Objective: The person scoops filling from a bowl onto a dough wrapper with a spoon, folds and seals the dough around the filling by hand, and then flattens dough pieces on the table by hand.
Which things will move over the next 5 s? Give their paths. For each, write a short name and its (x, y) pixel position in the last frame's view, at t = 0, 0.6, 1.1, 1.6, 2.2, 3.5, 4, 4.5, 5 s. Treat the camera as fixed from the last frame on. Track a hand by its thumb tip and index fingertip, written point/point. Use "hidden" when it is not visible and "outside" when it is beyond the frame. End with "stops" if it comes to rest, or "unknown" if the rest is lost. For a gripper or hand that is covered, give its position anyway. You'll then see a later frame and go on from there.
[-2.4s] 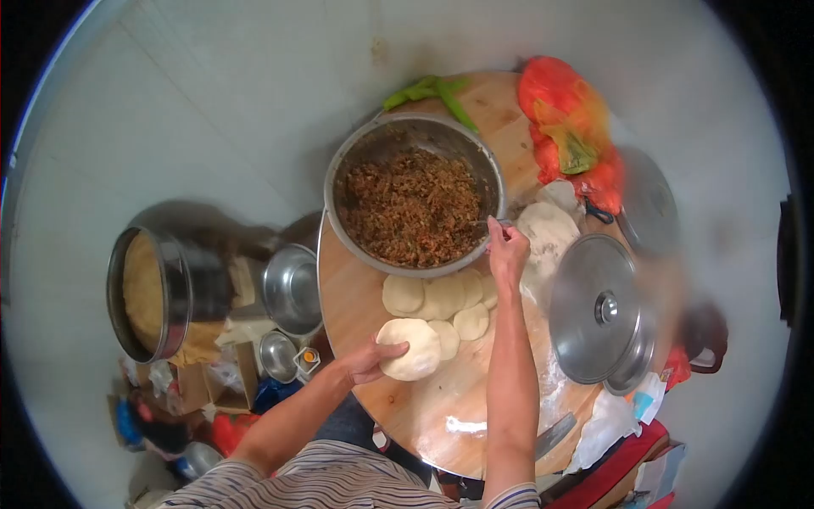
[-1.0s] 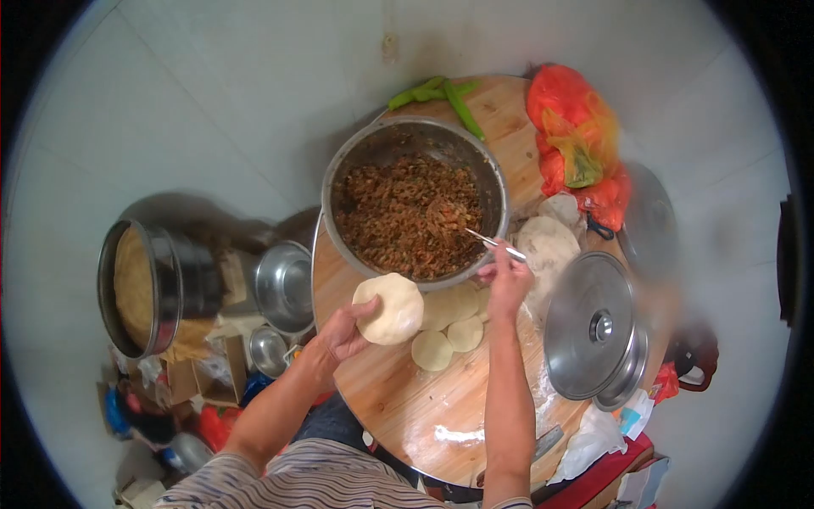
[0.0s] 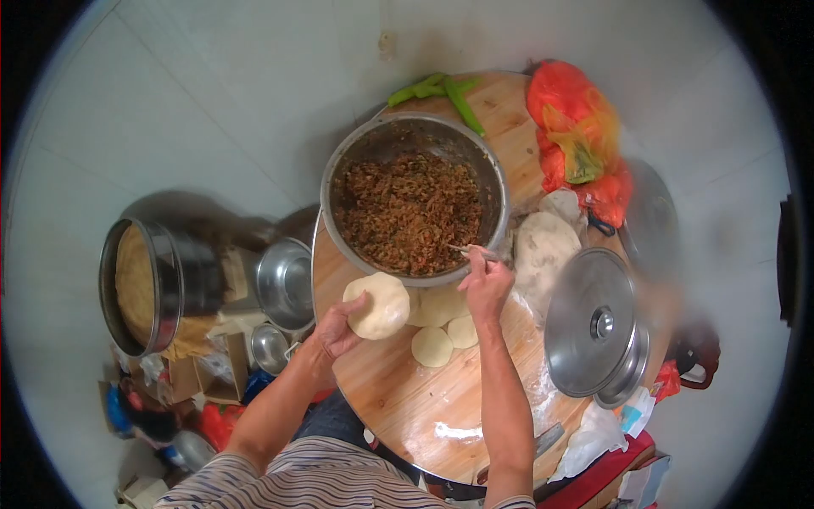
round dough wrapper: (378, 305) (380, 287) (372, 284) (371, 284) (374, 279) (421, 255) (418, 255) (420, 268) (461, 341)
metal spoon: (468, 251) (473, 248) (478, 229) (472, 249) (472, 248) (467, 266) (484, 253) (487, 241) (502, 240)
left hand: (364, 293)/(380, 287) (363, 275)/(380, 266) (359, 273)/(374, 262) (358, 272)/(372, 264) (360, 266)/(375, 258) (398, 231)/(421, 227) (403, 240)/(417, 228) (412, 249)/(423, 242) (466, 343)/(475, 320)
right hand: (469, 249)/(467, 250) (496, 252)/(484, 252) (480, 234)/(479, 226) (483, 247)/(479, 248) (497, 250)/(488, 250) (487, 279)/(479, 274) (516, 262)/(500, 261) (481, 238)/(484, 236) (495, 322)/(481, 322)

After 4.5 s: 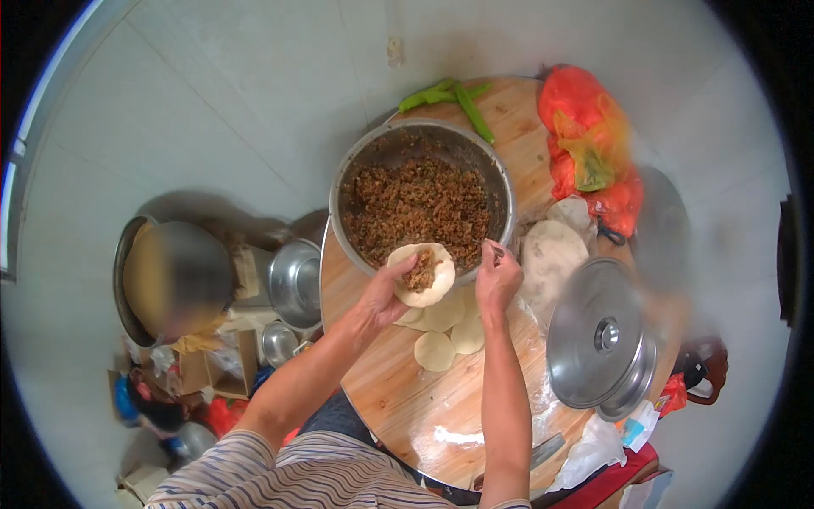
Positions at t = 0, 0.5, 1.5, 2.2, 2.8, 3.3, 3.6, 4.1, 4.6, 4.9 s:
round dough wrapper: (422, 274) (459, 347) (470, 405) (390, 310) (396, 310) (393, 306) (389, 296) (408, 279) (405, 282) (405, 291)
metal spoon: (491, 248) (505, 248) (505, 248) (494, 242) (493, 257) (483, 262) (474, 265) (455, 277) (479, 255) (484, 253)
left hand: (415, 255)/(427, 248) (462, 349)/(473, 327) (480, 400)/(484, 386) (388, 299)/(402, 286) (393, 300)/(405, 287) (390, 298)/(402, 282) (384, 292)/(395, 274) (391, 260)/(414, 251) (404, 280)/(413, 256) (403, 282)/(414, 264)
right hand: (485, 246)/(488, 244) (494, 330)/(481, 329) (519, 407)/(521, 391) (487, 236)/(489, 235) (497, 267)/(498, 259) (483, 261)/(482, 259) (495, 265)/(485, 267) (476, 298)/(473, 288) (508, 277)/(496, 270) (482, 246)/(479, 251)

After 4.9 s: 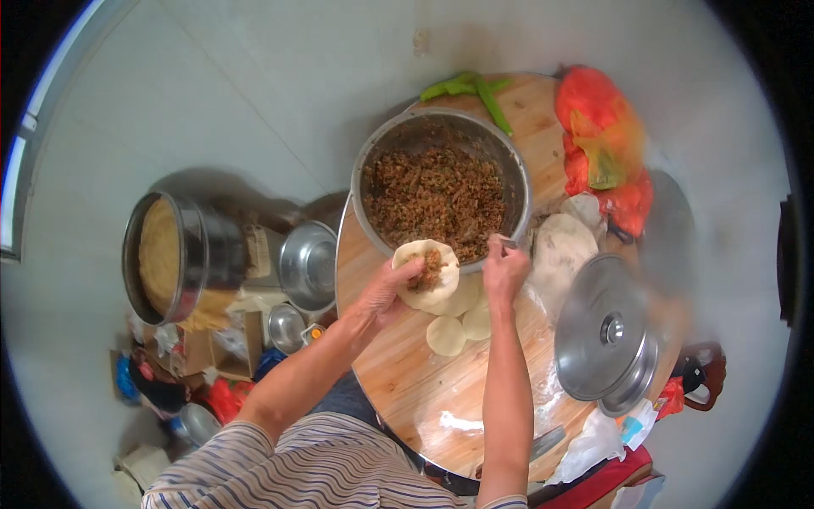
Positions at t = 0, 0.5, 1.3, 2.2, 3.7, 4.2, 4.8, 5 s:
round dough wrapper: (426, 272) (454, 328) (450, 365) (468, 498) (460, 500) (459, 498) (453, 507) (460, 508)
left hand: (426, 262)/(436, 247) (454, 321)/(469, 305) (459, 378)/(464, 346) (483, 496)/(489, 485) (476, 501)/(481, 491) (471, 492)/(483, 479) outside/(481, 497) outside/(485, 492)
right hand: (500, 233)/(496, 239) (492, 321)/(487, 311) (495, 349)/(490, 338) (489, 502)/(494, 499) (477, 502)/(490, 498) (477, 503)/(487, 501) (475, 507)/(485, 505) (480, 508)/(488, 508)

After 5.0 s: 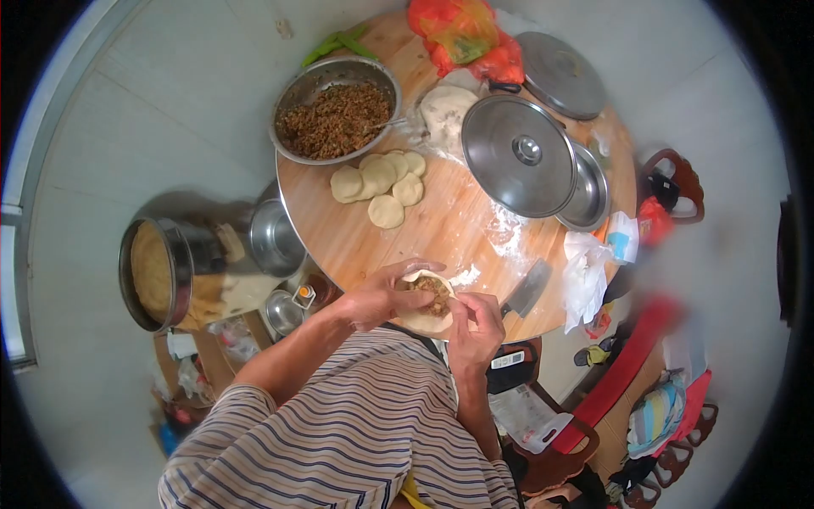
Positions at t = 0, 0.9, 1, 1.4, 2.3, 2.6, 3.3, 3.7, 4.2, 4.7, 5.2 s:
round dough wrapper: (427, 300) (434, 302) (436, 295) (432, 290) (426, 290) (421, 287) (412, 292) stops
left hand: (432, 291)/(443, 275) (441, 289)/(449, 271) (443, 301)/(449, 273) (441, 295)/(446, 267) (430, 278)/(433, 263) (427, 279)/(431, 260) (420, 285)/(429, 270) (420, 292)/(430, 280) (418, 285)/(427, 271) stops
right hand: (452, 301)/(458, 295) (459, 295)/(467, 288) (460, 296)/(468, 289) (459, 293)/(462, 286) (456, 286)/(461, 278) (448, 284)/(453, 277) (433, 288)/(440, 284) (434, 292)/(440, 283) (436, 291)/(442, 285) (437, 290)/(442, 284) (430, 291)/(437, 278)

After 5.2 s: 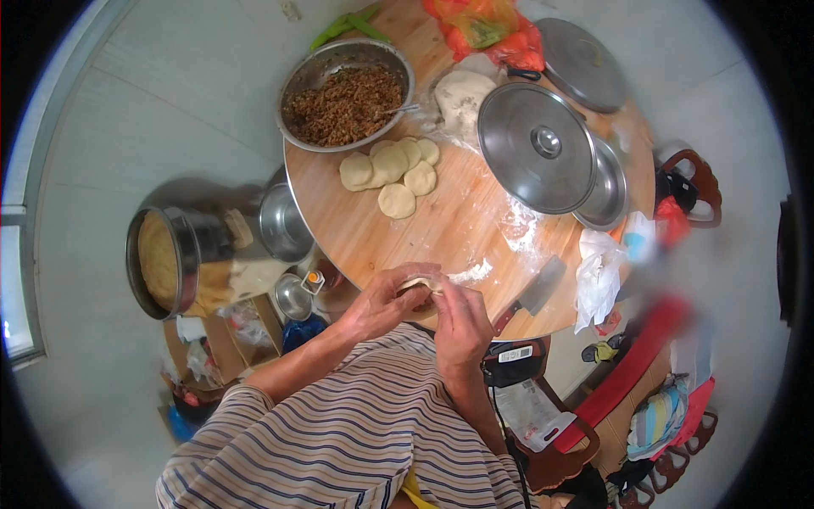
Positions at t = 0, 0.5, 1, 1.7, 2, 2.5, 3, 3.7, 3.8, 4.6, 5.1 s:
left hand: (425, 291)/(438, 274) (426, 287)/(437, 269) (425, 291)/(440, 277) (424, 286)/(438, 269) (423, 289)/(440, 277) (424, 290)/(442, 279) (427, 293)/(435, 269) (419, 297)/(437, 283) (418, 296)/(435, 281) (404, 285)/(433, 277) (408, 286)/(436, 284)

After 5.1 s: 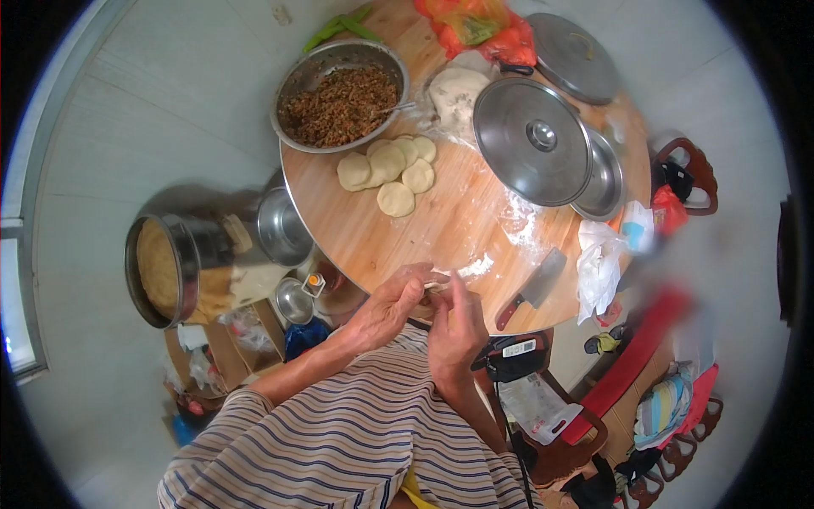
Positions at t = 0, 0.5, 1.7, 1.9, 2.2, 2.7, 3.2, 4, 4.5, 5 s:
left hand: (414, 280)/(440, 278) (414, 274)/(441, 266) (422, 266)/(448, 265) (421, 268)/(445, 268) (414, 269)/(446, 265) (418, 270)/(449, 271) (412, 269)/(445, 268) (413, 269)/(441, 274) (424, 268)/(448, 282) (423, 265)/(444, 266)

